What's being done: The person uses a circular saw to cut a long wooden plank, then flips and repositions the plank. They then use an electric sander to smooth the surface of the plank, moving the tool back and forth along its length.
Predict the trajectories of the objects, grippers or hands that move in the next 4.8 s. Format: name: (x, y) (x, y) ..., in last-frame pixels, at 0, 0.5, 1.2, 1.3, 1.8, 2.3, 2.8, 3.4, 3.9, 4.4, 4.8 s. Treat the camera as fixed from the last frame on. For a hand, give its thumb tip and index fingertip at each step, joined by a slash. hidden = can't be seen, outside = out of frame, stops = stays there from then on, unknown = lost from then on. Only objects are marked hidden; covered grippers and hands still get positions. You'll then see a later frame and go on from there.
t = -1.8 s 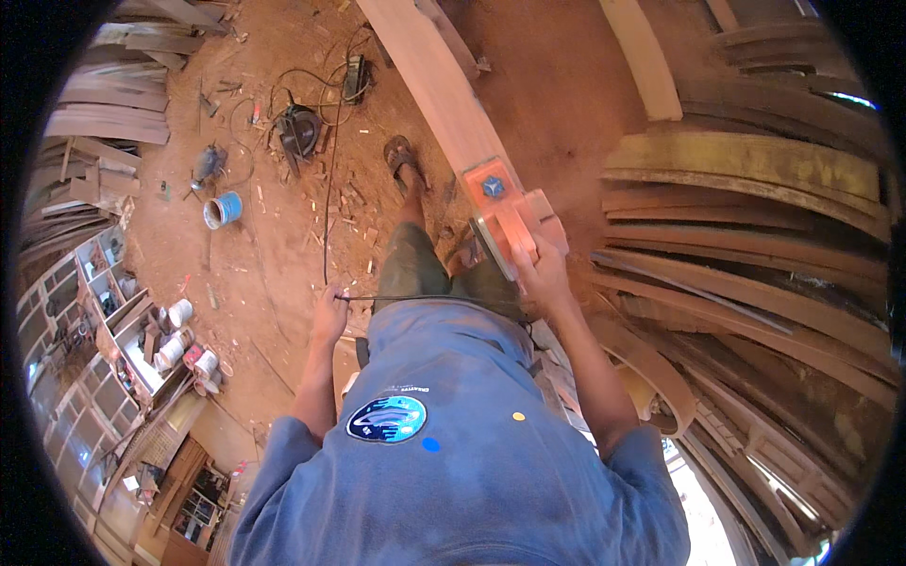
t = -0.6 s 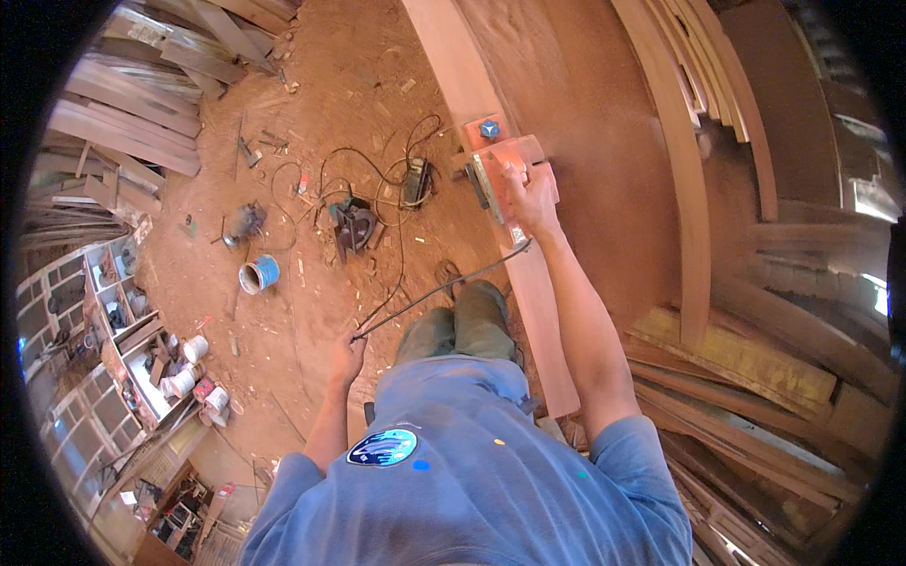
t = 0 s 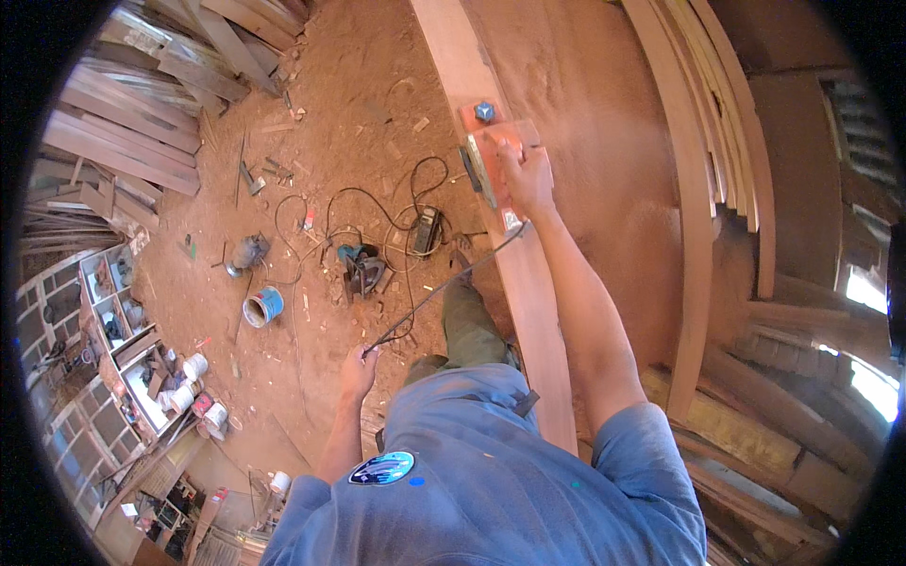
orange electric planer: (501, 153) (451, 30) (546, 321) (548, 335) (512, 205) (481, 93) outside (471, 78) (516, 225) (459, 46) outside
black power cord: (432, 293) (420, 182) (413, 382) (416, 381) (421, 325) (410, 247) (385, 124) (355, 242) (379, 290) (396, 207) (389, 126)
left hand: (375, 352)/(370, 353) (388, 291)/(385, 294) (373, 383)/(365, 384) (374, 384)/(366, 385) (355, 365)/(349, 368) (350, 322)/(345, 326) (333, 204)/(331, 213) (323, 263)/(321, 268) (339, 292)/(333, 294) (324, 257)/(319, 265) (330, 195)/(323, 209)
right hand: (500, 143)/(506, 161) outside/(454, 12) (551, 345)/(553, 325) (552, 363)/(554, 345) (520, 203)/(522, 222) (480, 72)/(489, 93) outside (470, 62)/(481, 57) (521, 246)/(530, 225) (457, 38)/(467, 62) outside

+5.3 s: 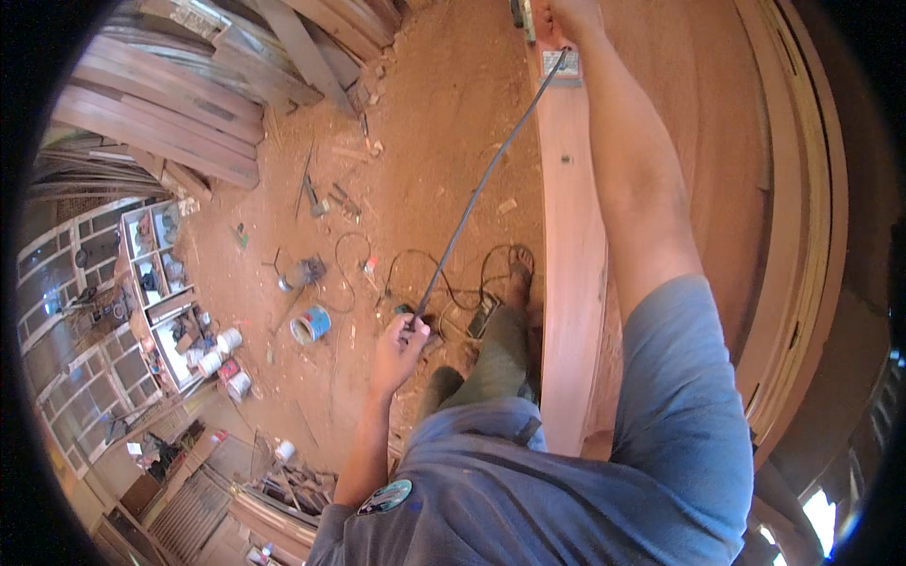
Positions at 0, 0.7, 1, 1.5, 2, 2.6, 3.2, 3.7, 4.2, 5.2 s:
orange electric planer: (549, 23) (566, 433) (573, 400) (583, 236) (572, 87) outside outside (566, 118) outside outside
black power cord: (474, 194) (433, 410) (432, 393) (442, 318) (445, 251) (439, 130) (447, 50) (429, 206) (445, 136) outside
left hand: (421, 331)/(418, 334) (389, 405)/(381, 402) (383, 394)/(375, 391) (367, 351)/(357, 353) (368, 310)/(355, 317) (367, 181)/(355, 192) (384, 121)/(379, 133) (375, 204)/(368, 207) (373, 156)/(365, 165) outside
right hand: outside (563, 454)/(569, 435) (568, 422)/(568, 410) (576, 246)/(579, 238) (555, 77)/(574, 68) outside outside (564, 132)/(564, 141) outside outside

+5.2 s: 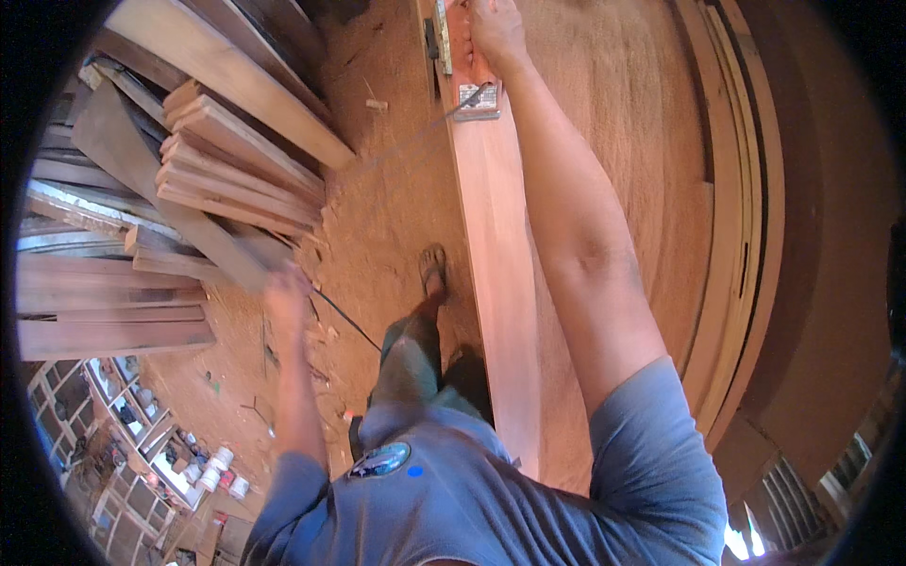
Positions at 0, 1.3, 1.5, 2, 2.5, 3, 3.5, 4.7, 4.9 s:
orange electric planer: (469, 42) outside outside (514, 278) (502, 173) outside outside (490, 135) (477, 56)
black power cord: (375, 163) (404, 133) (396, 82) (393, 335) (388, 289) (391, 116) (398, 98) (386, 267) (383, 227)
left hand: (293, 264)/(302, 278) (337, 218)/(333, 230) (340, 173)/(335, 187) (337, 305)/(334, 304) (318, 287)/(315, 289) (331, 181)/(326, 190) (341, 185)/(335, 195) (325, 285)/(317, 285) (321, 261)/(313, 262)
right hand: outside/(468, 17) outside outside (517, 305)/(519, 287) (498, 194)/(500, 189) outside outside (490, 137)/(485, 149) (475, 49)/(480, 72)

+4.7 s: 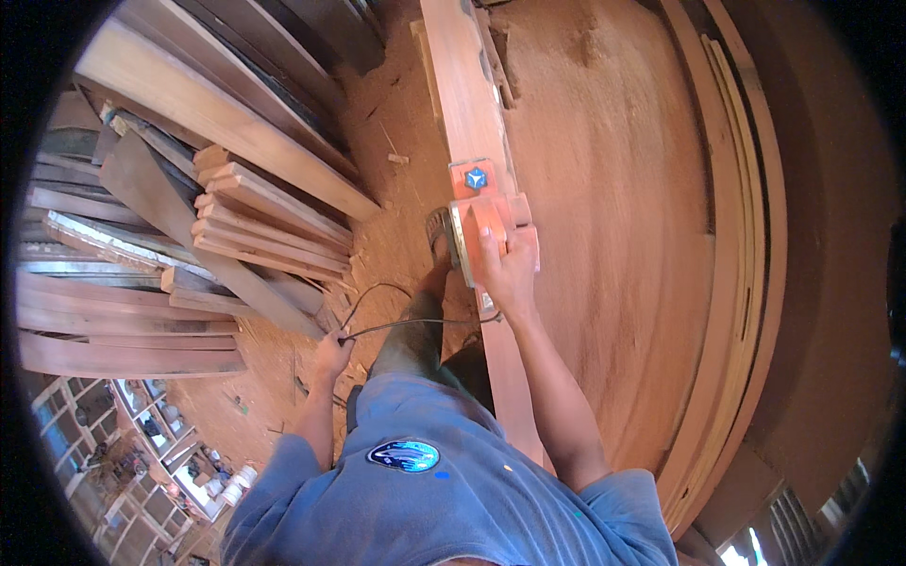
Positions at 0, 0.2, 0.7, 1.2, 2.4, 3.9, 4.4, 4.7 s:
orange electric planer: (488, 224) (475, 143) outside (448, 31) (456, 45) (450, 35) outside (535, 195)
black power cord: (408, 321) (404, 286) (404, 156) (399, 189) (412, 220) (409, 219) (403, 124) (405, 313)
left hand: (353, 337)/(346, 336) (349, 317)/(341, 317) (358, 234)/(354, 240) (360, 251)/(354, 253) (351, 270)/(344, 276) (349, 250)/(343, 257) (358, 191)/(362, 211) (370, 272)/(349, 280)
right hand: (488, 229)/(486, 234) (472, 138)/(479, 156) outside (445, 1)/(461, 3) (450, 34)/(460, 58) (450, 32)/(450, 48) outside (545, 193)/(559, 181)

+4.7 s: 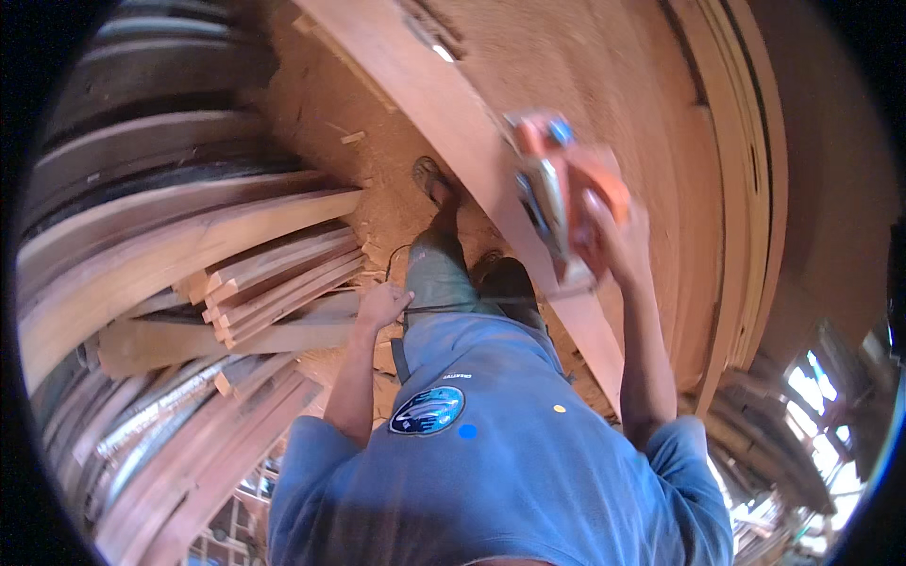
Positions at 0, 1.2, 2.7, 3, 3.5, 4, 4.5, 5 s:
orange electric planer: (569, 195) (479, 485) (604, 503) (633, 492) (643, 471) (640, 461) (643, 466) (645, 472)
black power cord: (460, 304) (518, 399) (585, 477) (596, 468) (596, 471) (599, 469) stops
left hand: (411, 286)/(393, 299) (558, 379)/(547, 364) (606, 457)/(597, 452) (599, 462)/(590, 460) (585, 477)/(579, 477) (588, 474)/(584, 473) (587, 478)/(582, 477) (589, 483)/(585, 481)
right hand: (582, 198)/(585, 166) (480, 497)/(475, 490) (605, 505)/(602, 504) (634, 495)/(630, 493) (644, 475)/(640, 472) (642, 466)/(639, 462) (643, 471)/(641, 467) (644, 476)/(642, 470)

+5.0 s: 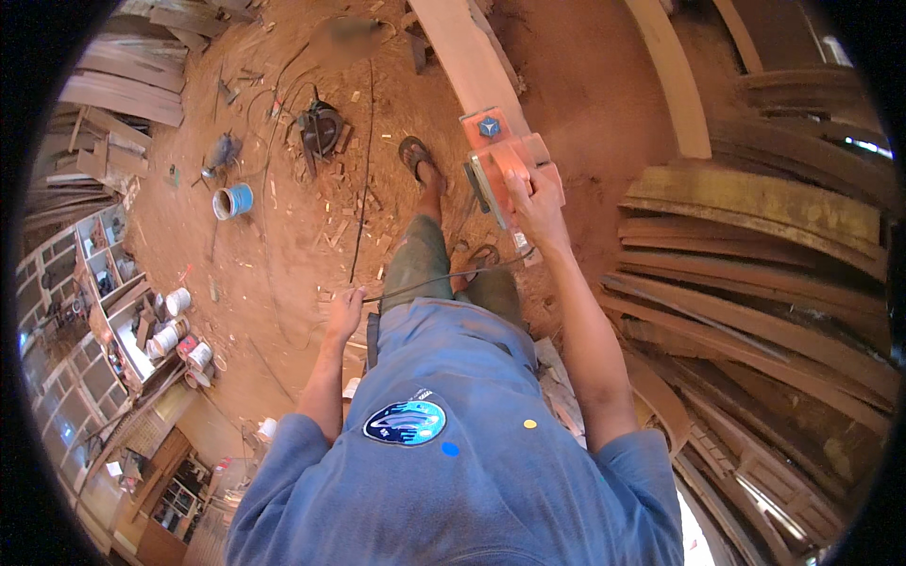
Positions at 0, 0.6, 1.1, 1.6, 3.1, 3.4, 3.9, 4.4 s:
orange electric planer: (510, 170) (506, 172) (505, 170) (503, 161) (493, 67) (474, 10) outside outside
black power cord: (425, 283) (448, 281) (453, 267) (455, 248) (446, 161) (424, 119) (414, 76) (402, 40)
left hand: (359, 289)/(361, 296) (393, 315)/(396, 324) (402, 305)/(406, 319) (401, 287)/(403, 301) (393, 202)/(396, 218) (364, 162)/(371, 180) (356, 121)/(362, 143) (344, 84)/(348, 105)
right hand: (506, 175)/(507, 183) (504, 162)/(505, 181) (500, 159)/(503, 174) (499, 151)/(500, 166) (488, 50)/(490, 69) outside/(474, 16) outside outside

